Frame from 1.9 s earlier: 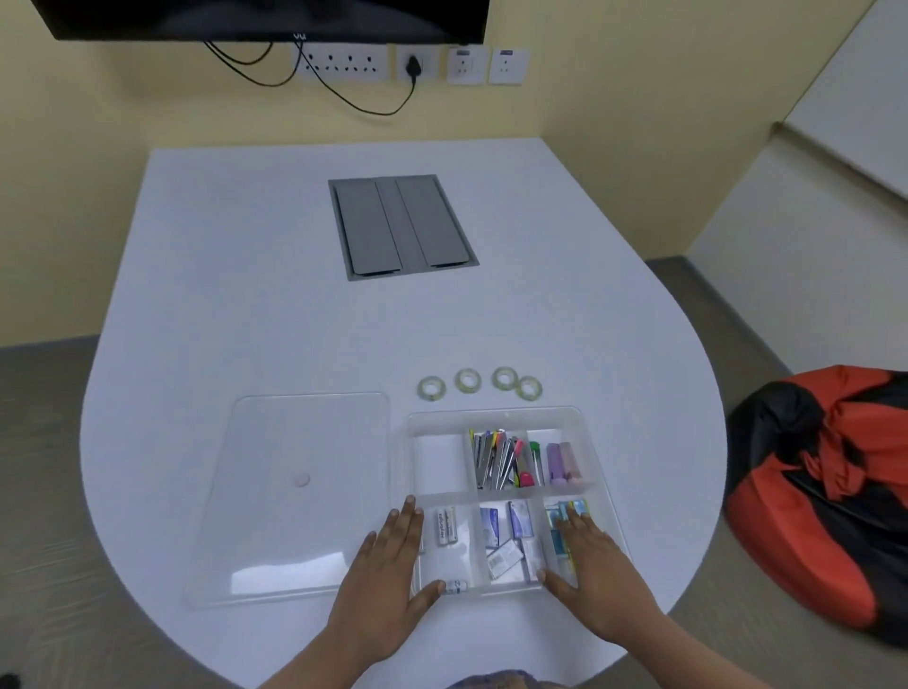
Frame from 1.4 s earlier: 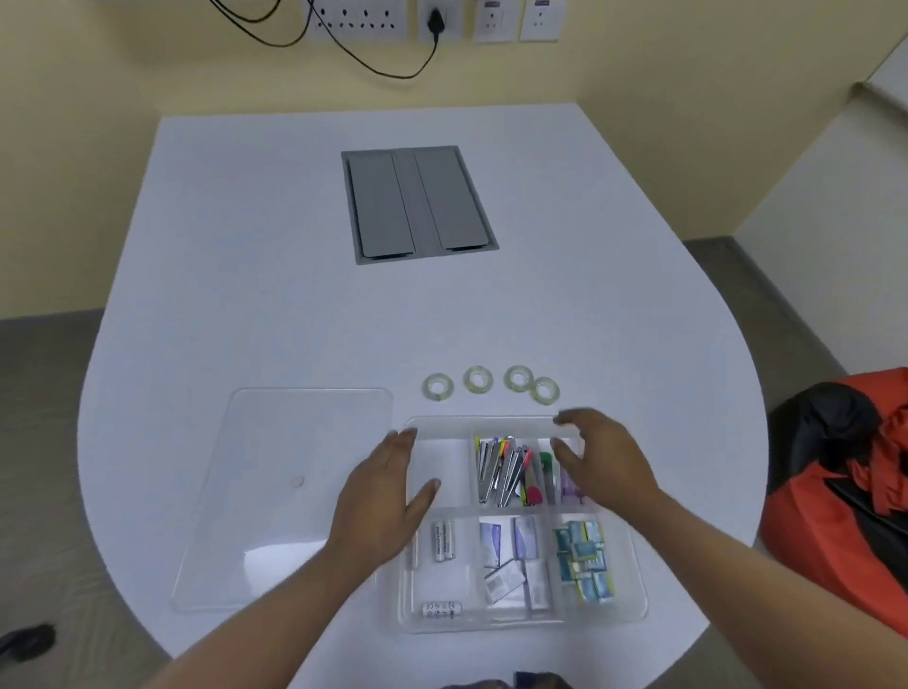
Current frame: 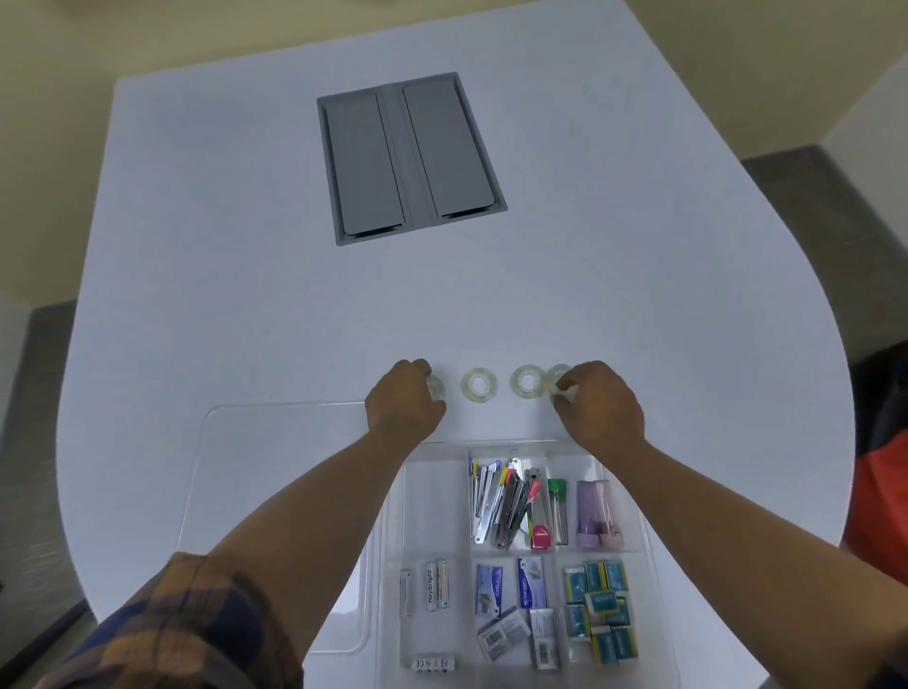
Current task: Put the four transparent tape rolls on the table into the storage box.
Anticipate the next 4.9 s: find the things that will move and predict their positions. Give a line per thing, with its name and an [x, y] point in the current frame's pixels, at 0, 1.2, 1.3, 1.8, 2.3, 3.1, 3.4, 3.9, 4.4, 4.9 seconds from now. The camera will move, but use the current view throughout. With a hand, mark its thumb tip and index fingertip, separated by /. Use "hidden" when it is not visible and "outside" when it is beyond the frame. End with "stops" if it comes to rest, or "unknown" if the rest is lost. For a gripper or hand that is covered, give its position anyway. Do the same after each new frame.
transparent tape roll: [433, 386] [428, 486] [427, 495] stops
transparent tape roll: [529, 381] [529, 381] [529, 381] [529, 381] [529, 381] [524, 381] [521, 379] [430, 488] [418, 523] [416, 526]
transparent tape roll: [560, 379] [473, 548] [470, 548] [445, 514] stops
left hand: [440, 400]/[428, 375] [435, 510]/[433, 498] [411, 514]/[408, 486] [387, 561]/[348, 497] stops
right hand: [559, 394]/[565, 382] [478, 567]/[472, 544] [475, 566]/[468, 545] [454, 529]/[445, 518] [463, 529]/[454, 523] [516, 402]/[524, 358] [511, 393]/[520, 360] [430, 515]/[432, 500] [402, 538]/[411, 517] [452, 417]/[450, 410]

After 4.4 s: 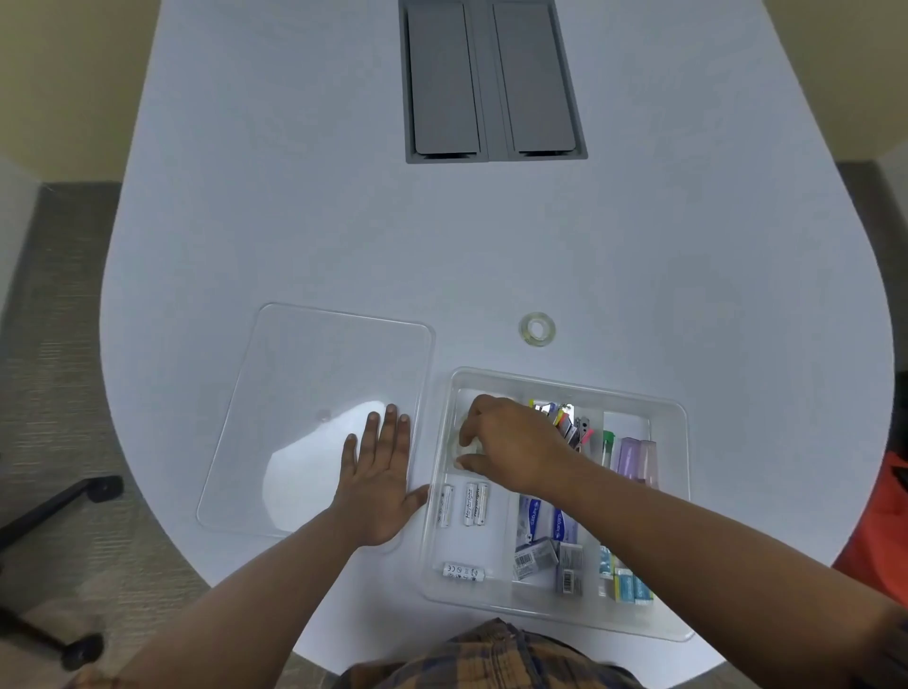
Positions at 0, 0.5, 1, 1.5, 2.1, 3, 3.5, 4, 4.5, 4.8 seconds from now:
transparent tape roll: [536, 328] [536, 328] [536, 327] [510, 348] [491, 420] [491, 422] [491, 459] stops
transparent tape roll: [467, 449] [463, 451] [463, 451] [463, 451] [463, 451] [463, 451] [463, 451] [461, 449] [473, 410] [472, 418]
left hand: [428, 481]/[397, 415] [428, 481]/[396, 416] [432, 490]/[396, 415] [432, 491]/[396, 414] [432, 491]/[396, 415] [452, 486]/[451, 436] [465, 508]/[438, 446] [469, 511]/[428, 442] stops
right hand: [456, 458]/[463, 442] [521, 352]/[519, 346] [527, 349]/[539, 308] [508, 373]/[511, 357] [493, 437]/[490, 422] [500, 452]/[495, 405] [515, 465]/[520, 466] [464, 445]/[485, 439] [490, 399]/[488, 391] [508, 407]/[494, 411]

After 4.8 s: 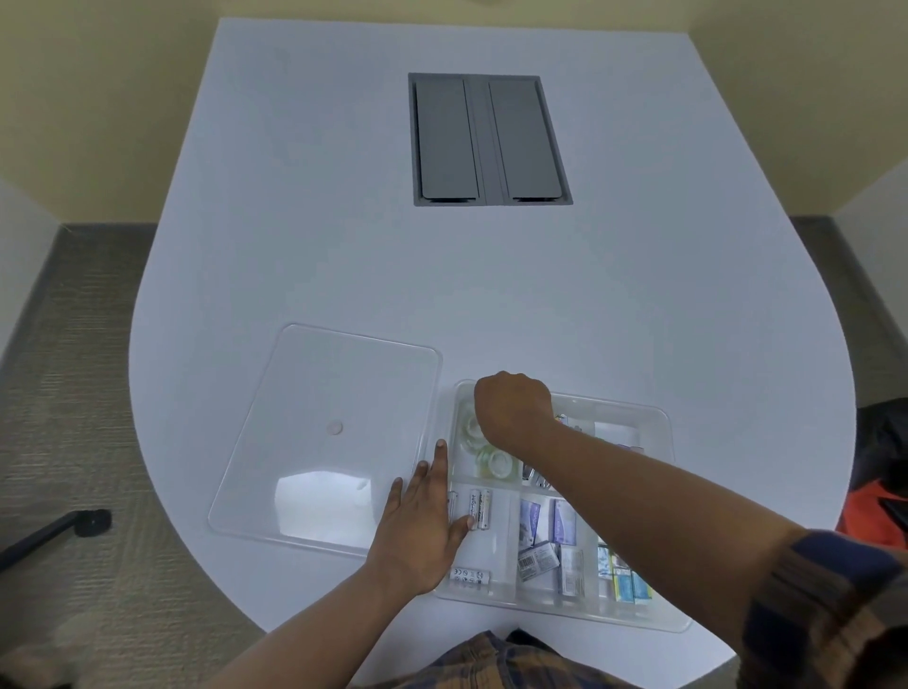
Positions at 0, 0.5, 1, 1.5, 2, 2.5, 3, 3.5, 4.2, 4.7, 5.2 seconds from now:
transparent tape roll: [475, 425] [468, 430] [464, 440] [466, 431] [468, 422] [469, 419] stops
right hand: [509, 413]/[496, 416] [486, 429]/[473, 413] [478, 448]/[469, 421] [470, 452]/[468, 428] [488, 439]/[472, 408] [490, 435]/[473, 411] [521, 437]/[502, 418] [499, 437]/[498, 414] [506, 452]/[498, 443] [498, 450]/[503, 443] [496, 439]/[488, 411]

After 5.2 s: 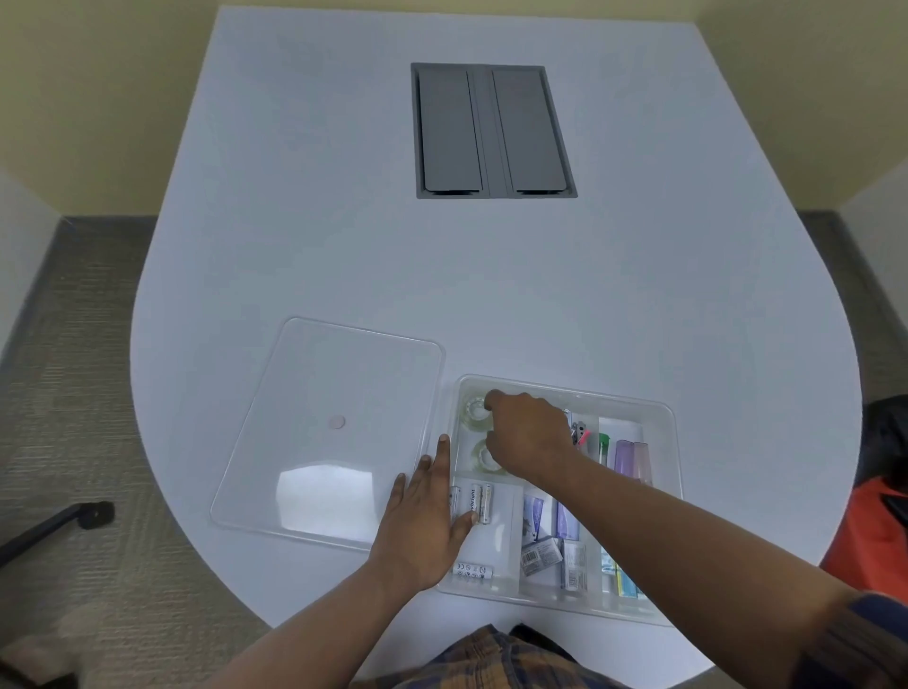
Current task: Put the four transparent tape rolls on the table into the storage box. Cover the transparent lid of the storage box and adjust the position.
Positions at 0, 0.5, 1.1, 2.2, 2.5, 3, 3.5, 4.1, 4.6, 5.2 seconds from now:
transparent lid with red sticker: [333, 430] [333, 430] [333, 430] [400, 377] [525, 348] [594, 449] [576, 480] [559, 490] stops
left hand: [476, 504]/[437, 439] [475, 505]/[440, 438] [398, 528]/[387, 480] [316, 310]/[353, 295] [415, 228]/[441, 180] [495, 355]/[463, 320] [470, 504]/[461, 478] [454, 531]/[443, 507] [453, 532]/[457, 512] [458, 510]/[476, 387]
right hand: [500, 434]/[491, 406] [491, 441]/[482, 412] [491, 547]/[509, 473] [585, 450]/[622, 386] [683, 448]/[714, 382] [780, 477]/[785, 440] [717, 524]/[714, 492] [688, 523]/[674, 495] [683, 536]/[687, 538] [656, 548]/[667, 416]

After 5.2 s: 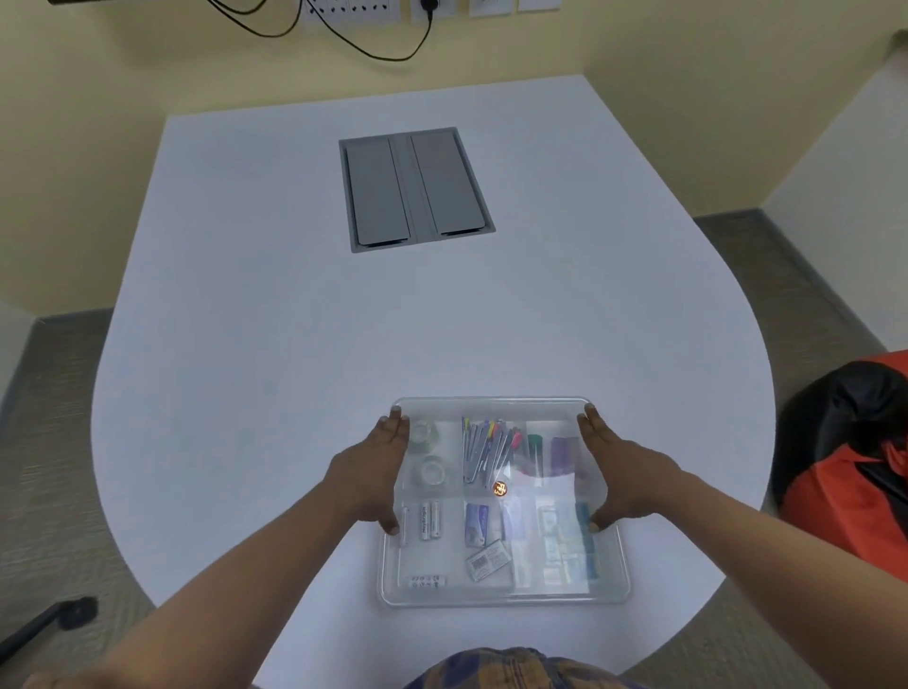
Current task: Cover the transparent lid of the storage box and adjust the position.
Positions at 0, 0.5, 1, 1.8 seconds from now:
transparent compartment storage box: [499, 501] [497, 488] [490, 471] [491, 466]
transparent lid with red sticker: [499, 496] [497, 480] [491, 464] [490, 462]
left hand: [401, 525]/[406, 409] [398, 507]/[403, 391] [390, 497]/[359, 456] [402, 536]/[379, 504]
right hand: [585, 530]/[581, 408] [573, 512]/[578, 394] [588, 513]/[597, 498] [578, 534]/[597, 497]

